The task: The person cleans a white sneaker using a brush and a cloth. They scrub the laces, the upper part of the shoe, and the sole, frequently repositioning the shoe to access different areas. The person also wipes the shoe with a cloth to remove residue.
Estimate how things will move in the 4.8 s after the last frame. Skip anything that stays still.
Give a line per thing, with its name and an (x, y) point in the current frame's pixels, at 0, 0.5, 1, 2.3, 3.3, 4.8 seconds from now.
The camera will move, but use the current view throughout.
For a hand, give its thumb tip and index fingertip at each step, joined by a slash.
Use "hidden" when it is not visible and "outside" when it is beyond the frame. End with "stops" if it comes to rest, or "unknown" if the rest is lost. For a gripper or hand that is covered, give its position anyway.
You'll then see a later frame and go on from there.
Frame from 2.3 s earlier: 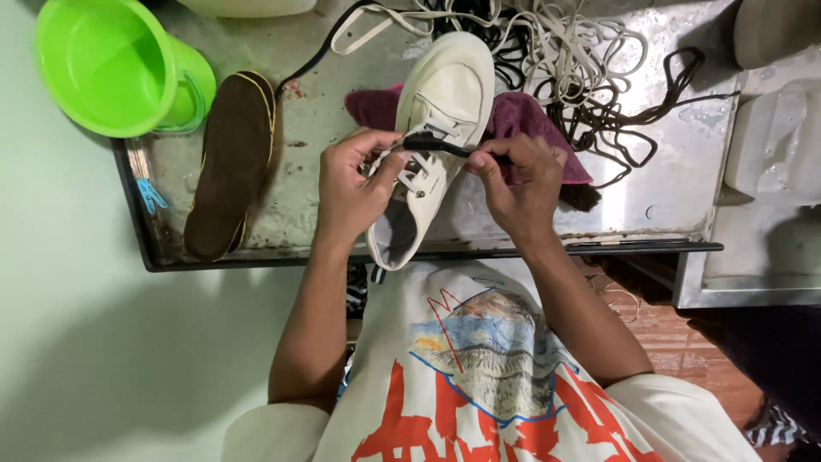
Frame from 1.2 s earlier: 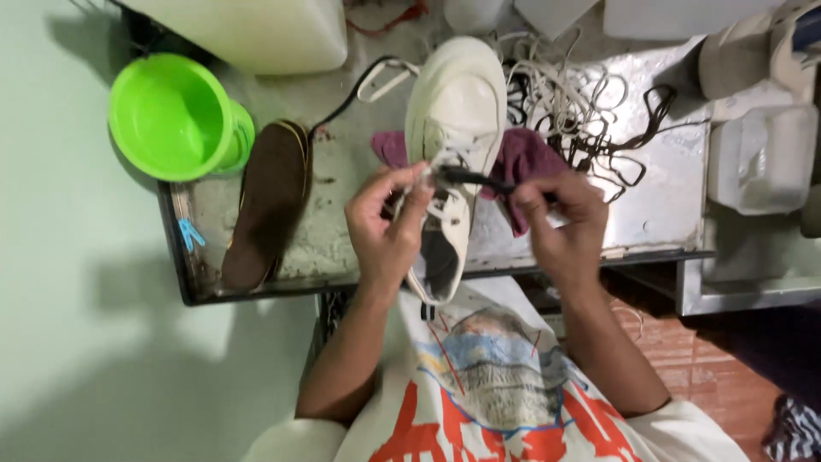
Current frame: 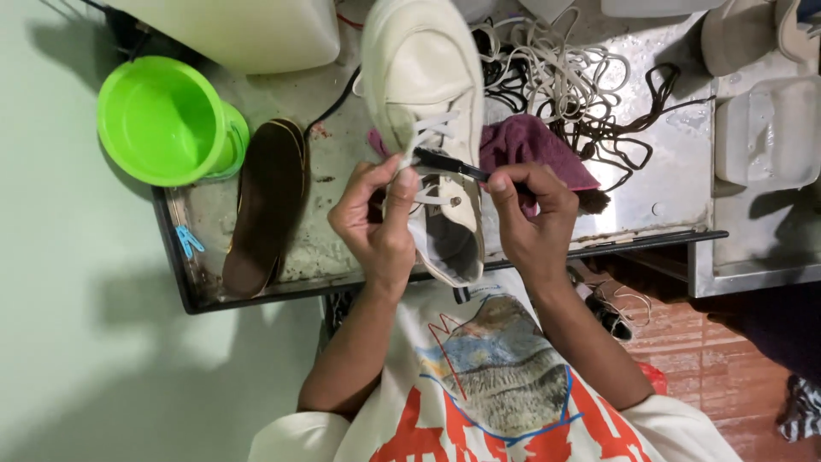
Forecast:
white sneaker: (434, 139) (452, 137) (463, 140) (495, 192) (461, 222) (443, 163)
black toothbrush: (477, 173) (477, 167) (479, 164) (568, 164) (546, 160) (498, 145)
left hand: (413, 170)/(410, 163) (428, 170)/(428, 170) (438, 172)/(435, 170) (468, 189)/(470, 167) (437, 213)/(440, 200) (412, 173)/(411, 152)
right hand: (494, 168)/(486, 184) (495, 161)/(480, 178) (499, 155)/(483, 176) (548, 163)/(548, 149) (520, 148)/(539, 150) (512, 138)/(506, 147)

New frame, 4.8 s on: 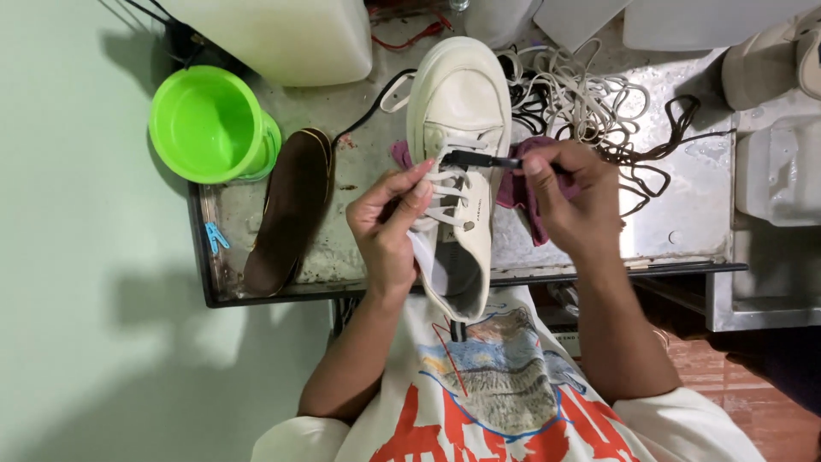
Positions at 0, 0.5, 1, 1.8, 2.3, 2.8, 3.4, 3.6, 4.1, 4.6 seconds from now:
white sneaker: (458, 177) (464, 180) (452, 188) (453, 194) (445, 192) (447, 192) (434, 202) stops
black toothbrush: (511, 163) (489, 174) (531, 188) (502, 186) (484, 188) (504, 171) (627, 190) (647, 199) (655, 212) outside
left hand: (428, 185)/(428, 165) (432, 193)/(431, 180) (425, 193)/(425, 175) (428, 189)/(424, 169) (414, 191)/(414, 174) (424, 180)/(422, 163) (407, 188)/(402, 170) (391, 197)/(386, 178) (423, 215)/(398, 179) (395, 207)/(392, 205)
right hand: (524, 157)/(518, 165) (510, 161)/(506, 168) (549, 184)/(558, 180) (509, 183)/(520, 184) (489, 187)/(501, 189) (517, 168)/(533, 168) (622, 188)/(627, 180) (643, 205)/(640, 189) (666, 225)/(667, 210) outside

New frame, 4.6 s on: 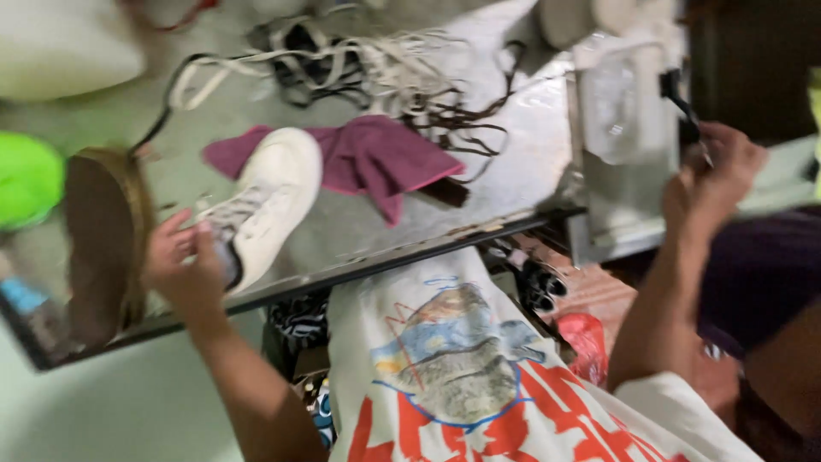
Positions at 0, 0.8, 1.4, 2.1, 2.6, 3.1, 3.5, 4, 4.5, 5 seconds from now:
black toothbrush: (694, 122) (439, 170) (254, 206) (271, 187) (248, 197) (279, 195) (271, 196) (258, 192) (275, 185) (261, 201)
left hand: (202, 227)/(199, 225) (198, 219)/(202, 214) (201, 222)/(198, 213) (192, 224)/(173, 215) (197, 225)/(166, 227) stops

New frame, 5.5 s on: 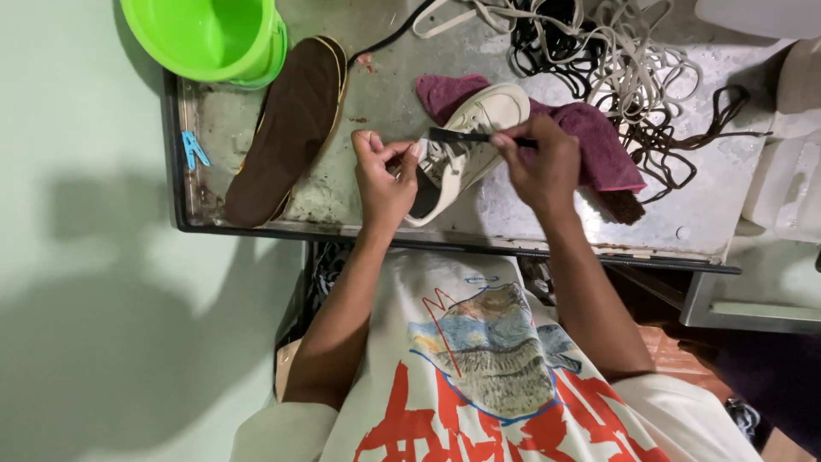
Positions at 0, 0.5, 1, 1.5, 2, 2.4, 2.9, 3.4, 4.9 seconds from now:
black toothbrush: (484, 137) (485, 146) (489, 134) (493, 134) (482, 140) (520, 133) (753, 183) outside (470, 115)
left hand: (414, 143)/(384, 145) (413, 144)/(381, 145) (413, 145)/(382, 146) (412, 142)/(381, 143) (412, 142)/(380, 146) (413, 142)/(384, 146) (445, 154)/(431, 150) (420, 154)/(410, 147) (423, 152)/(428, 137)
right hand: (497, 137)/(509, 138) (496, 147)/(508, 147) (501, 140)/(512, 141) (500, 136)/(511, 137) (492, 141)/(504, 142) (534, 138)/(545, 138) (763, 203)/(767, 203) outside (469, 128)/(477, 111)

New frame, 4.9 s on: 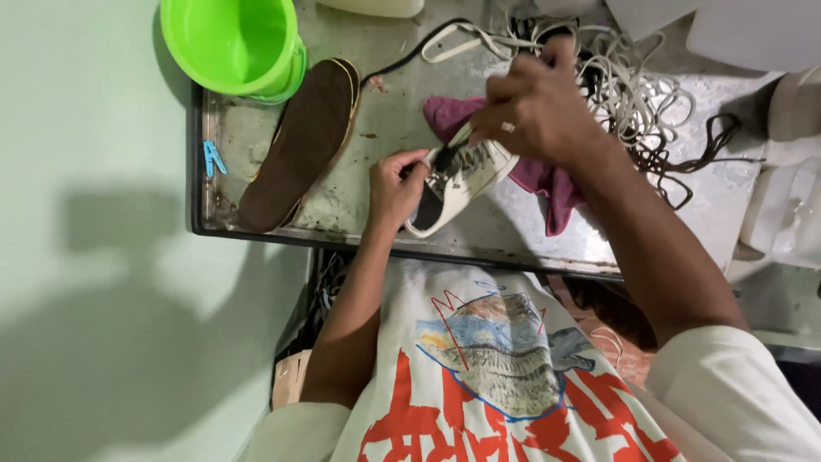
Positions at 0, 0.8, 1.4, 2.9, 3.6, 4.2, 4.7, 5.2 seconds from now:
black toothbrush: (472, 131) (464, 149) (477, 129) (472, 129) (471, 132) (468, 141) (465, 148) (466, 153)

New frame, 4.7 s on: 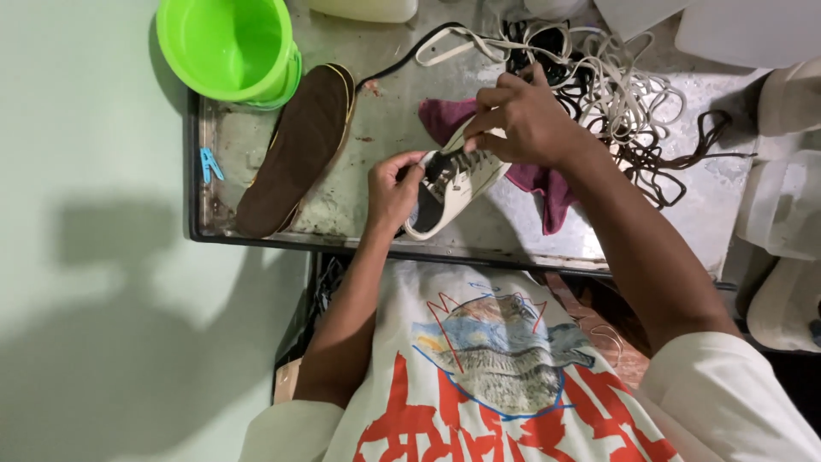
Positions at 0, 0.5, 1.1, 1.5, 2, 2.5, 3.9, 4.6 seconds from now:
white sneaker: (455, 175) (455, 173) (471, 162) (472, 164) (466, 167) (464, 167) (477, 162) (467, 165)
black toothbrush: (462, 149) (463, 154) (596, 132) (582, 162) (509, 159) (488, 146) (534, 166) (467, 158)
left hand: (423, 163)/(431, 153) (424, 163)/(432, 155) (453, 169)/(437, 155) (445, 170)/(436, 160) (438, 160)/(435, 151) (441, 161)/(439, 154) (473, 169)/(452, 141) (443, 164)/(448, 140)
right hand: (479, 140)/(474, 131) (475, 146)/(473, 140) (603, 131)/(594, 141) (586, 160)/(580, 161) (518, 157)/(521, 156) (489, 142)/(494, 145) (543, 163)/(546, 164) (453, 170)/(462, 161)

